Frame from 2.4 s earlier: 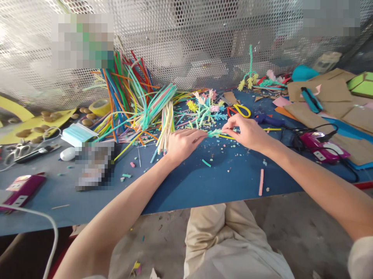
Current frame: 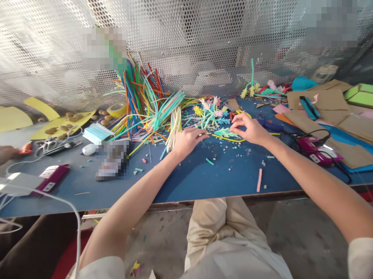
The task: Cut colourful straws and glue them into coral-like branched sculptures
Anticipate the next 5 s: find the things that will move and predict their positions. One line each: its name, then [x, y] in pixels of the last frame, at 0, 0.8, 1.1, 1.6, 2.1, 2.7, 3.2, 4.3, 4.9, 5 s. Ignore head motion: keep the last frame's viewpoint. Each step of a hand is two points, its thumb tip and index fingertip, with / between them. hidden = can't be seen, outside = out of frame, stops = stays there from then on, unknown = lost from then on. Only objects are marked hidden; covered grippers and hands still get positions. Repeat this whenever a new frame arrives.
scissors with red and yellow handles: [239, 115] [239, 115] [236, 116] [238, 108] [249, 120] [247, 127] [241, 132] [241, 132] [241, 123] [240, 119]
mint green branched sprig: [219, 133] [219, 135] [218, 135] [216, 131] [212, 125] [215, 131] [214, 134] [216, 135] stops
left hand: [208, 137]/[206, 134] [211, 139]/[211, 137] [211, 138]/[210, 136] [208, 135]/[207, 134] [203, 131]/[203, 131] [204, 134]/[204, 133] [204, 135]/[206, 134] [206, 136]/[208, 135] stops
right hand: [231, 131]/[234, 124] [237, 120]/[233, 121] [239, 120]/[241, 116] [240, 110]/[245, 106] [237, 131]/[245, 120] [240, 139]/[250, 126] [237, 146]/[246, 132] [235, 145]/[250, 134] [233, 126]/[250, 128] [234, 122]/[246, 125]

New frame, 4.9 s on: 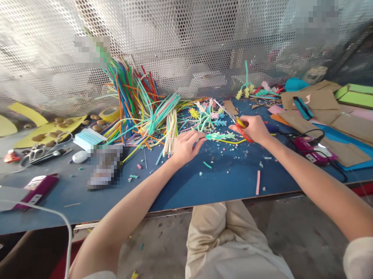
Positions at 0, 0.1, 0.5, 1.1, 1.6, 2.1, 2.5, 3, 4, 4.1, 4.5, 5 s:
scissors with red and yellow handles: [238, 125] [236, 121] [238, 111] [234, 111] [238, 111] stops
mint green branched sprig: [214, 137] [214, 136] [216, 138] [217, 140] [217, 138] [214, 138] [214, 137] [214, 136] [206, 136] [206, 136] [207, 136] [209, 137]
pink straw piece: [258, 182] [258, 182] [258, 182] [258, 182] [258, 182] [258, 182] [258, 182] [258, 182] [258, 182] [258, 182] [259, 182] [239, 135]
right hand: [230, 129]/[246, 129] [231, 124]/[243, 127] [233, 114]/[243, 117] [235, 112]/[237, 105] [223, 131]/[224, 132] [221, 136]/[221, 136] [221, 135]/[222, 137] [224, 136]/[224, 138] [235, 137]/[240, 138] [240, 143]/[243, 141] [265, 179]/[262, 178] [240, 137]/[244, 136]

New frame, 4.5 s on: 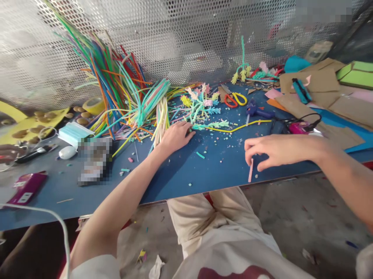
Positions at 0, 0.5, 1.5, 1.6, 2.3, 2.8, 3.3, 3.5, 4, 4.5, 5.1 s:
mint green branched sprig: [199, 126] [201, 127] [203, 132] [199, 137] [206, 150] stops
pink straw piece: [251, 170] [231, 124] [204, 144] [201, 146] hidden hidden hidden [229, 106] [220, 115] [220, 115] hidden
short teal straw piece: [200, 155] [200, 155] [200, 152] [201, 149] [203, 132] [203, 130] hidden hidden hidden hidden [190, 121]
left hand: [194, 133]/[192, 130] [195, 132]/[193, 130] [196, 136]/[197, 133] [198, 139]/[198, 136] [203, 141]/[199, 136] [204, 136]/[200, 133] [202, 136]/[205, 134] [201, 135]/[204, 133] [201, 135]/[202, 133] [196, 127]/[197, 127] [191, 119]/[191, 121]
right hand: [257, 169]/[254, 167] [233, 126]/[237, 125] [208, 146]/[200, 152] [208, 144]/[202, 148] [206, 133]/[206, 134] [208, 133]/[208, 134] [220, 101]/[218, 103] [234, 105]/[232, 104] [232, 96]/[236, 91] [228, 99]/[236, 90] [220, 104]/[234, 101]

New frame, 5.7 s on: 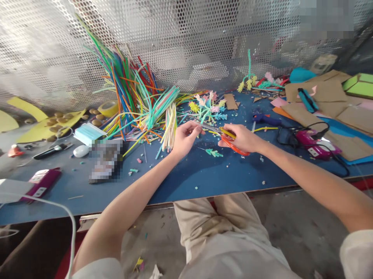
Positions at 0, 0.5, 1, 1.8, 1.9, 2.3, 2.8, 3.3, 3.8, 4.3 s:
scissors with red and yellow handles: [226, 137] [231, 130] [236, 118] stops
dark blue glue gun: [264, 119] [264, 119] [264, 119] [264, 119] [264, 119] [265, 116] [272, 91] [273, 103] [254, 114] [246, 123]
mint green branched sprig: [214, 153] [214, 153] [214, 153] [214, 153] [214, 153] [215, 152] [219, 149] [229, 154] [216, 138] [215, 134]
short teal straw piece: [203, 129] hidden hidden hidden [231, 148] [226, 155] stops
left hand: [204, 126]/[202, 131] [206, 127]/[204, 131] [207, 129]/[206, 133] [207, 147]/[209, 146] [207, 149]/[209, 147] [205, 152]/[208, 151] [209, 148]/[211, 149] [213, 153]/[220, 149] [205, 139]/[209, 134] [203, 135]/[207, 131]
right hand: [217, 146]/[229, 139] [219, 136]/[237, 137] [233, 116]/[231, 111] [229, 141]/[230, 142] [233, 140]/[232, 141] [267, 115]/[269, 111] [268, 101]/[272, 99] [286, 102]/[266, 121] [254, 114]/[250, 127] [247, 125]/[249, 135]

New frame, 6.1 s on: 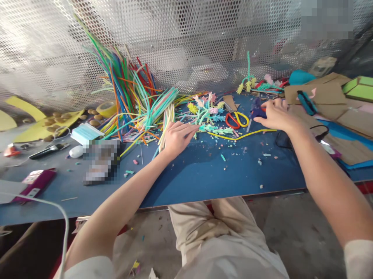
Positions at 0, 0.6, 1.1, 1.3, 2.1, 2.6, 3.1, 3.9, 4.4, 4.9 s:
scissors with red and yellow handles: [235, 119] [235, 119] [235, 119] [235, 119] [235, 119] [235, 119] [235, 119] [235, 119] [234, 120] [240, 112]
mint green branched sprig: [206, 129] [208, 130] [208, 131] [211, 133] [213, 133] [213, 134] [212, 133] stops
short teal straw piece: [223, 157] [223, 159] [223, 153] [223, 149] [220, 132] [219, 133] hidden hidden hidden hidden
left hand: [196, 131]/[199, 127] [196, 132]/[200, 128] [197, 132]/[200, 128] [198, 134]/[203, 130] [198, 135]/[204, 130] [200, 136]/[205, 132] [199, 135]/[203, 131] stops

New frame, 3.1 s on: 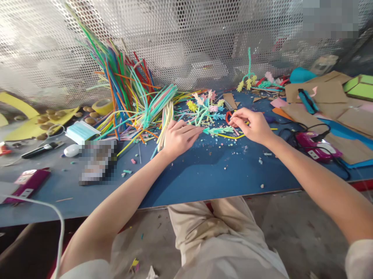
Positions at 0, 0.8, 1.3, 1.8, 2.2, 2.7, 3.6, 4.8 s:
scissors with red and yellow handles: [233, 116] [233, 116] [236, 119] [242, 110] [249, 100] [238, 128] [236, 133] [235, 105]
mint green branched sprig: [212, 132] [213, 131] [213, 132] [211, 131] [205, 122] [205, 121] [208, 124] [207, 124]
left hand: [199, 134]/[203, 130] [201, 134]/[203, 131] [201, 135]/[204, 131] [200, 133]/[201, 130] [194, 127]/[195, 124] [191, 126]/[194, 123] [194, 128]/[196, 125] [195, 127]/[197, 125]
right hand: [233, 120]/[231, 122] [247, 115]/[245, 114] [236, 120]/[247, 118] unknown

